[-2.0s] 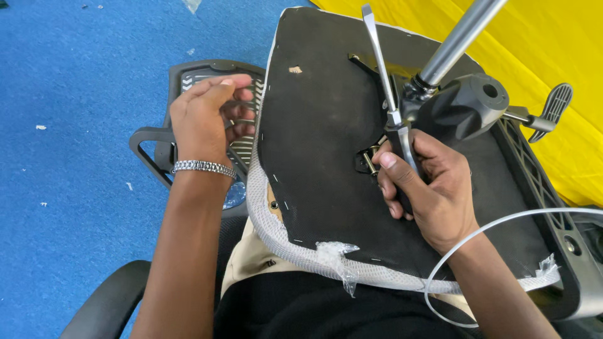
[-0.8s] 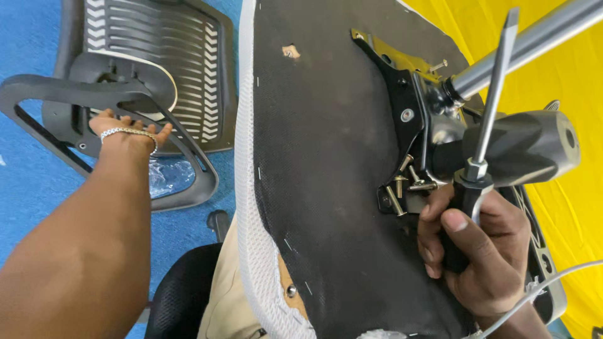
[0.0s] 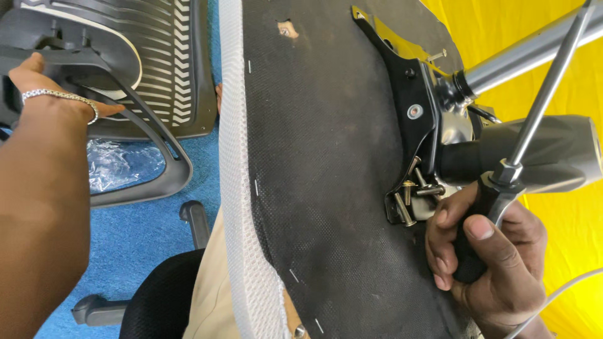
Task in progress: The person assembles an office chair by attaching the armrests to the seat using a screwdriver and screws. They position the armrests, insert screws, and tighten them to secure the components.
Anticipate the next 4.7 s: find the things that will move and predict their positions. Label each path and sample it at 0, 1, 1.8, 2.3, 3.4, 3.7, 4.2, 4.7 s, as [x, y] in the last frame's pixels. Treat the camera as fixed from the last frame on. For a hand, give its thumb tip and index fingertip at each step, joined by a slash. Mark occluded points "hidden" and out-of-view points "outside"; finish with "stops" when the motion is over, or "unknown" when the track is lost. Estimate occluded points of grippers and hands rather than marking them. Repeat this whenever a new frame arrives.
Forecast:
black-handled flathead screwdriver: [507, 174] outside outside outside outside outside outside outside
black plastic loop armrest: [85, 118] [124, 102] hidden [581, 265] outside outside outside [425, 73]
left hand: [48, 75]/[62, 94] [58, 6]/[103, 7] unknown
right hand: [487, 224]/[451, 221] outside/[545, 336] outside outside outside outside outside outside

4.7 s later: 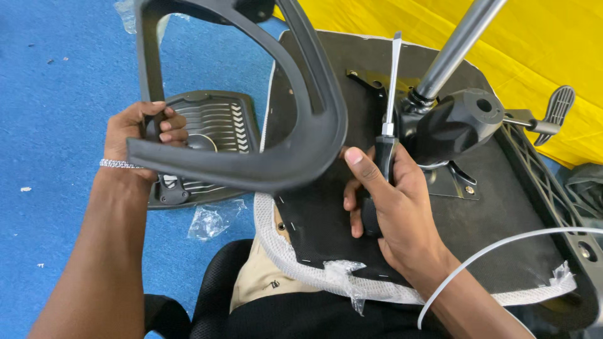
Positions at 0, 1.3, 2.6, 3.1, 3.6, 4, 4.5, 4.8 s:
black-handled flathead screwdriver: [387, 135] [354, 128] [346, 89] [351, 82] [328, 95] [333, 89] stops
black plastic loop armrest: [240, 94] [199, 173] [266, 164] [277, 148] [271, 146] [262, 138] [243, 137] [206, 131]
left hand: [161, 102]/[165, 113] [219, 98]/[230, 98] [277, 146]/[279, 151] [283, 103]/[279, 93] [300, 92]/[308, 109] [295, 87]/[281, 107] [274, 106]/[249, 107] [205, 59]/[207, 80]
right hand: [353, 153]/[360, 165] [318, 151]/[333, 157] [314, 112]/[313, 96] [329, 109]/[329, 104] [302, 122]/[307, 117] [303, 112]/[307, 110] [311, 107]/[311, 107] [308, 106]/[308, 105]

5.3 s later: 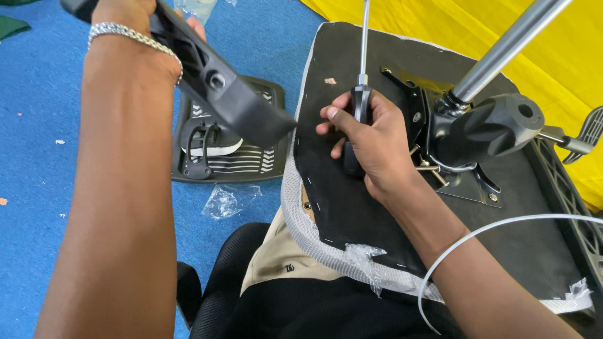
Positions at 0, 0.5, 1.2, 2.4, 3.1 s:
black-handled flathead screwdriver: [362, 87] [361, 81] [366, 128] [366, 94] [384, 104]
black plastic loop armrest: [188, 66] [230, 83] [294, 91] [300, 120] [277, 106]
left hand: outside/[165, 6] [178, 55]/[206, 45] [265, 107]/[272, 95] [296, 152]/[291, 167] [270, 69]/[287, 95]
right hand: [332, 109]/[338, 106] [330, 94]/[331, 99] [374, 62]/[358, 75] [347, 88]/[351, 93] [368, 90]/[367, 95]

